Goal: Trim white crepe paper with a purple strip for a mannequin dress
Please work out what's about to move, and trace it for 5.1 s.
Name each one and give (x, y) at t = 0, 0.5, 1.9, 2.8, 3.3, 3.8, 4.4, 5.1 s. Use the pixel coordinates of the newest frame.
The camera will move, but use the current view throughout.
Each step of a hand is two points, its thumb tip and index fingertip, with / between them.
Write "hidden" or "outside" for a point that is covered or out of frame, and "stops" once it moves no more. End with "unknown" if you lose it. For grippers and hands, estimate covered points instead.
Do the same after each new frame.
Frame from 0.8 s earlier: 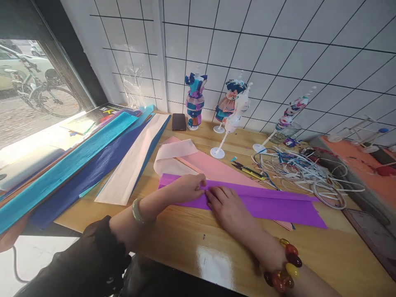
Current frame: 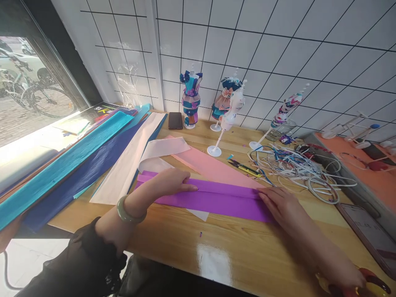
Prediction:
left hand: (198, 188)/(184, 186) (209, 190)/(206, 191) (208, 191)/(205, 190) (208, 191)/(205, 189) (208, 191)/(205, 189) (209, 191)/(205, 189) (209, 192)/(205, 190) (209, 191)/(210, 187)
right hand: (260, 198)/(255, 192) (289, 203)/(281, 200) unknown

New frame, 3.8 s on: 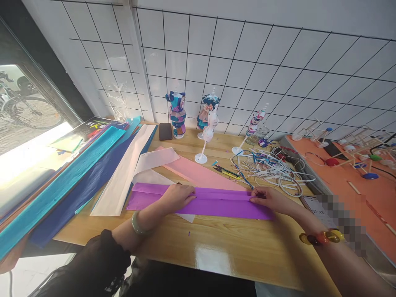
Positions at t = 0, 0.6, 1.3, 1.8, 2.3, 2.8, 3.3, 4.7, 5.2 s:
left hand: (195, 196)/(193, 195) (196, 197)/(193, 195) (196, 196)/(197, 192) (199, 201)/(214, 197) (205, 204)/(219, 200) (206, 204)/(219, 198) (205, 206)/(218, 199) (194, 203)/(197, 196) (195, 223)/(192, 195)
right hand: (251, 201)/(254, 203) (257, 198)/(257, 198) (261, 199)/(258, 194) (262, 200)/(260, 193) (265, 200)/(255, 189) (228, 214)/(220, 200) (235, 219)/(241, 199) (244, 221)/(253, 201) (211, 218)/(218, 193)

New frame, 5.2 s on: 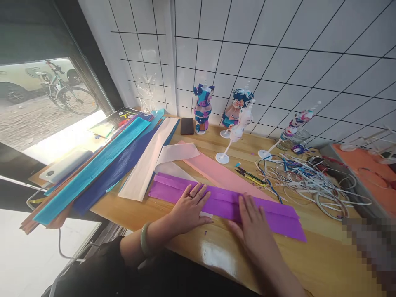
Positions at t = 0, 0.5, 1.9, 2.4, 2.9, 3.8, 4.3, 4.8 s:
black and yellow thread snips: (251, 177) (251, 177) (251, 177) (251, 177) (247, 175) (243, 199) (241, 216) (229, 220)
left hand: (213, 223)/(212, 195) (188, 209)/(187, 184) (186, 207)/(186, 183) (186, 208)/(187, 184) (188, 187)/(189, 174) (186, 185)/(178, 187) (183, 188)/(180, 186) (173, 184)/(172, 180)
right hand: (230, 222)/(240, 198) (217, 223)/(222, 200) (274, 229)/(281, 208) (278, 228)/(280, 207) (253, 180)/(250, 180) unknown

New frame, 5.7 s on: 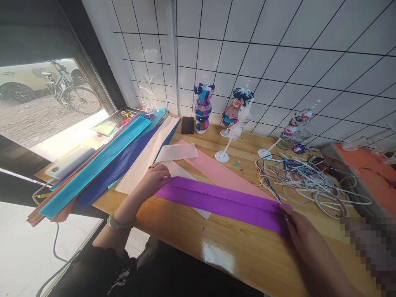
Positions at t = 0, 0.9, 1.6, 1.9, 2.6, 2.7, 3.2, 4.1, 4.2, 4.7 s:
purple crepe paper strip: (217, 200) (195, 188) (187, 185) stops
black and yellow thread snips: (287, 216) (273, 203) (268, 214) (270, 215) (270, 214) (269, 214) (266, 210) stops
left hand: (172, 178)/(170, 179) (144, 162)/(144, 163) (240, 198)/(235, 192) (241, 204)/(237, 194) (241, 200)/(235, 197) stops
right hand: (287, 222)/(279, 206) (273, 204)/(265, 200) (272, 215)/(271, 214) (272, 221)/(273, 218) (270, 220)/(266, 210) (269, 219)/(265, 209) (265, 216)/(259, 207) stops

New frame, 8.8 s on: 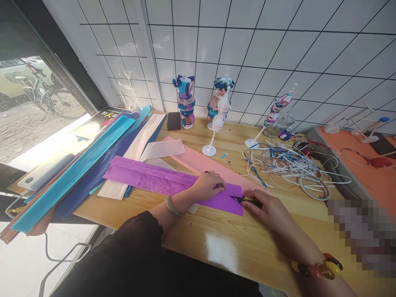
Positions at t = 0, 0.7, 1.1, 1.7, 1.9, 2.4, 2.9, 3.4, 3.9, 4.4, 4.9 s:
black and yellow thread snips: (246, 200) (243, 199) (242, 198) (241, 198) (239, 197) (239, 197) (236, 198) (236, 198) (236, 199) (233, 197) (233, 196)
left hand: (223, 188)/(224, 190) (223, 188)/(224, 190) (223, 188)/(224, 189) (223, 188)/(227, 183) (223, 188)/(227, 184) (225, 188)/(227, 184) (225, 189)/(227, 184) (225, 189)/(227, 184) (218, 187)/(216, 186) stops
right hand: (245, 203)/(242, 197) (242, 202)/(239, 196) (241, 201)/(241, 197) (239, 201)/(245, 201) (237, 200)/(243, 200) (237, 200)/(243, 201) (234, 200)/(238, 198) (234, 201)/(242, 204) (233, 202)/(240, 203) (230, 200)/(229, 193) (231, 200)/(229, 193)

